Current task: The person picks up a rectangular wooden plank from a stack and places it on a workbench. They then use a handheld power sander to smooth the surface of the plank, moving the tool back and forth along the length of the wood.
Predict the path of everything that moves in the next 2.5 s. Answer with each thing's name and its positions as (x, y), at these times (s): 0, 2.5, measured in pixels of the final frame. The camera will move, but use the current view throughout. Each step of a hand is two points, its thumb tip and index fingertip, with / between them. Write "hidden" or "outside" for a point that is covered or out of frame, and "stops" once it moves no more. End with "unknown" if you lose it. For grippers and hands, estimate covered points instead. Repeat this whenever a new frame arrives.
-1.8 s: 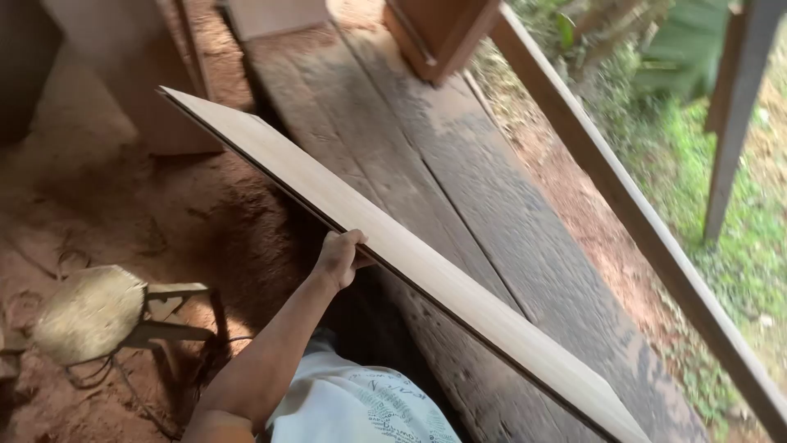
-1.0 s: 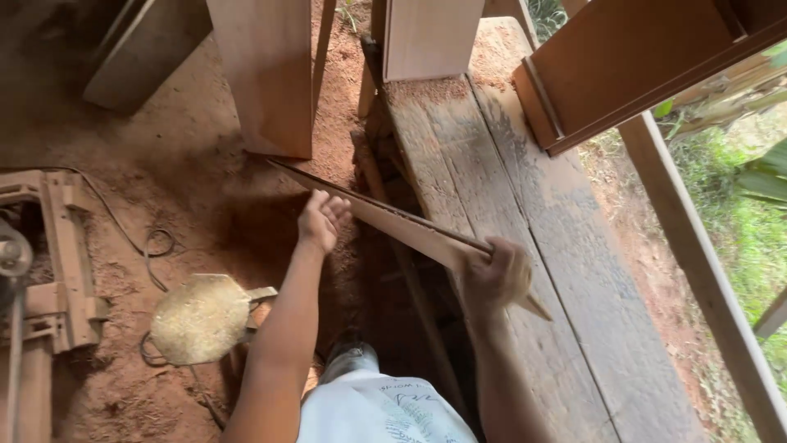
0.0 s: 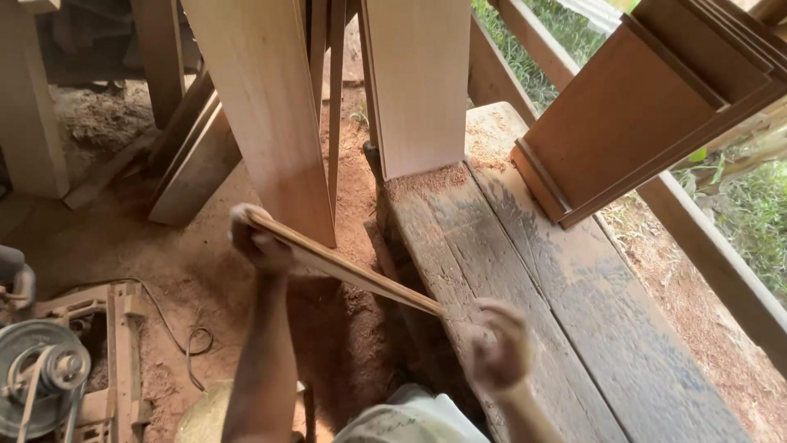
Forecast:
pale smooth wooden plank: (341, 267) (210, 29)
left hand: (262, 235)/(262, 219) outside

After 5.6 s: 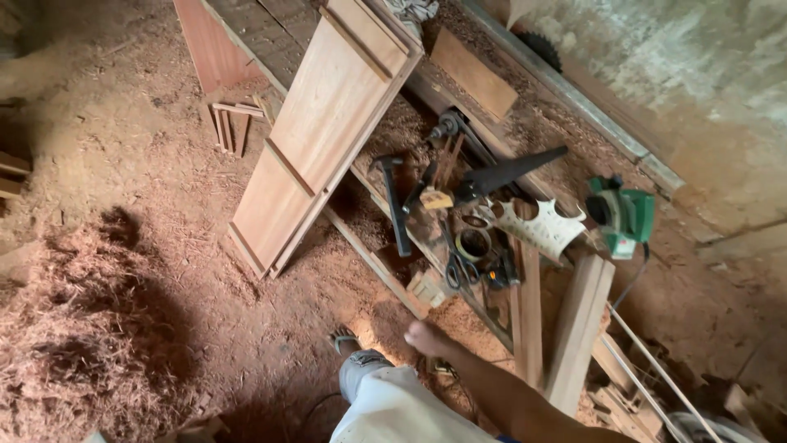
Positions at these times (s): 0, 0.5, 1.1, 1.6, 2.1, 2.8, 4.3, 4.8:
reddish wooden plank with cross battens: (320, 133) (405, 104) (414, 82) (401, 46) (388, 126) (367, 206) (420, 187) (411, 157)
right hand: (408, 334)/(418, 339) (494, 82)/(523, 65) (490, 34)/(493, 35) (393, 74)/(425, 28) (439, 139)/(440, 110) (453, 129)/(400, 139) (525, 91)/(492, 95) (497, 46)/(466, 38)

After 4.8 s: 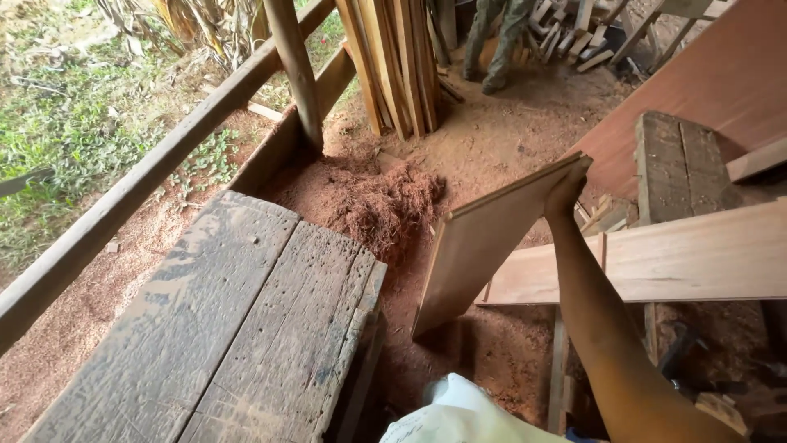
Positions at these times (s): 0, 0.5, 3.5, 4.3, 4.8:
reddish wooden plank with cross battens: (486, 244) (432, 212) (258, 379) (286, 272) (248, 328)
right hand: (590, 161)/(561, 155) (490, 141)/(477, 137) (403, 161)/(421, 146) unknown

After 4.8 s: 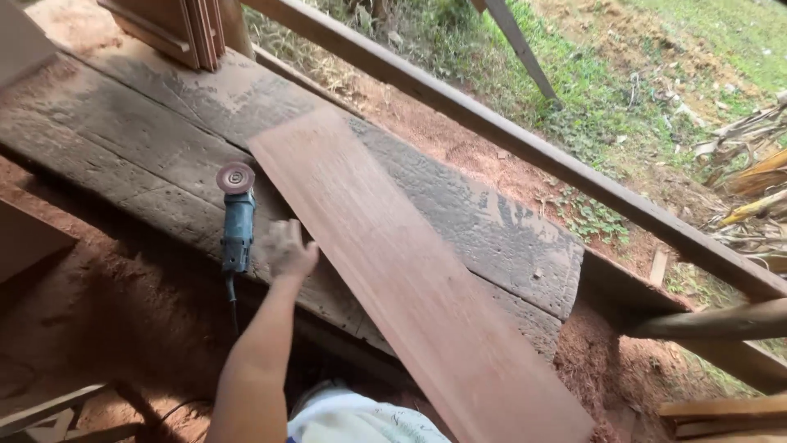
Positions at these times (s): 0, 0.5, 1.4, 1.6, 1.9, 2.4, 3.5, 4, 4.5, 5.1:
reddish wooden plank with cross battens: (411, 269) (372, 235) (361, 219) (372, 235) (409, 297) (350, 282) (420, 367) stops
blue corded handheld power sander: (237, 221) (246, 218) (279, 316) (297, 350) (310, 387) (306, 420) (488, 377) (571, 317) (556, 325) (536, 330)
left hand: (316, 245)/(295, 223) (267, 252)/(224, 233) (298, 334)/(297, 333) (317, 364)/(315, 362) (330, 395)/(329, 393) (334, 436)/(324, 429) outside outside outside outside

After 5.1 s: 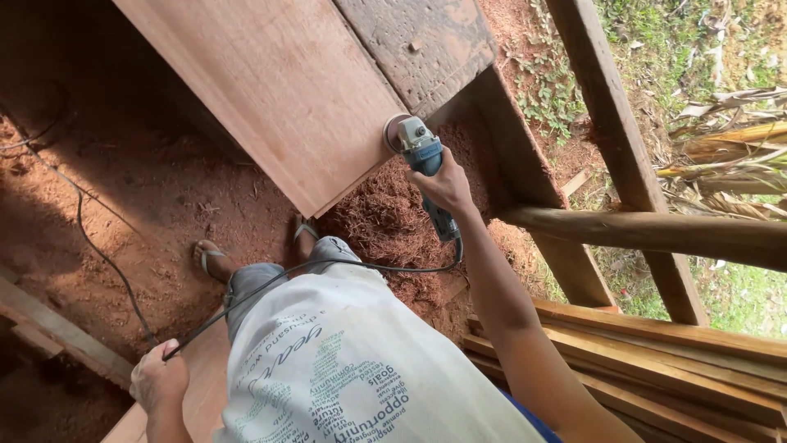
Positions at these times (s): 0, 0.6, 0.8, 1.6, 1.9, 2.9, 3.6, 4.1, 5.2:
blue corded handheld power sander: (425, 165) (380, 182) (365, 196) (331, 203) (349, 183) (423, 147) (426, 177) (381, 189) (406, 196)
left hand: (171, 341)/(169, 340) (189, 335)/(186, 334) (192, 337)/(191, 337) (195, 350)/(195, 341) (196, 342)/(194, 336) (196, 335)/(192, 336) (198, 335)/(193, 332) (204, 341)/(201, 338) (216, 345)/(213, 343)
right hand: (409, 176)/(431, 149) (370, 203)/(384, 167) (357, 218)/(371, 178) (324, 228)/(339, 180) (342, 207)/(361, 164) (404, 161)/(426, 137) (411, 188)/(432, 168) (370, 209)/(386, 173) (391, 215)/(408, 186)

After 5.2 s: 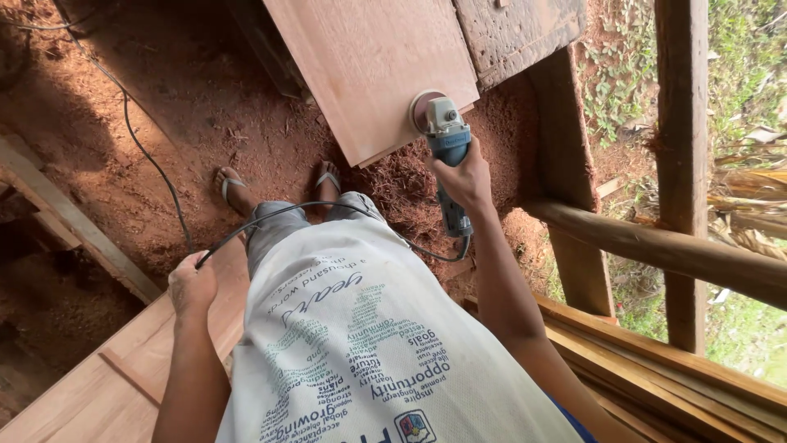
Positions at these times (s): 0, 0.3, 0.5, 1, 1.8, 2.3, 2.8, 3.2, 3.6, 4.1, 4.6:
blue corded handheld power sander: (450, 150) (424, 169) (407, 174) (374, 141) (409, 77) (464, 70) (493, 84) (471, 100) (448, 101) (417, 110) (381, 112)
left hand: (208, 252)/(205, 251) (211, 252)/(206, 250) (211, 251)/(206, 248) (209, 254)/(208, 249) (206, 252)/(203, 254) (206, 255)/(201, 255) (196, 250)/(192, 251) (198, 248)/(193, 248) (201, 249)/(196, 248) (202, 252)/(197, 252) (190, 252)/(186, 253)
right hand: (430, 165)/(453, 140) (410, 186)/(433, 155) (395, 194)/(418, 157) (362, 160)/(384, 117) (392, 91)/(412, 68) (445, 77)/(463, 59) (475, 87)/(493, 70) (454, 101)/(479, 86) (429, 103)/(454, 87) (398, 120)/(420, 100) (366, 127)/(390, 95)

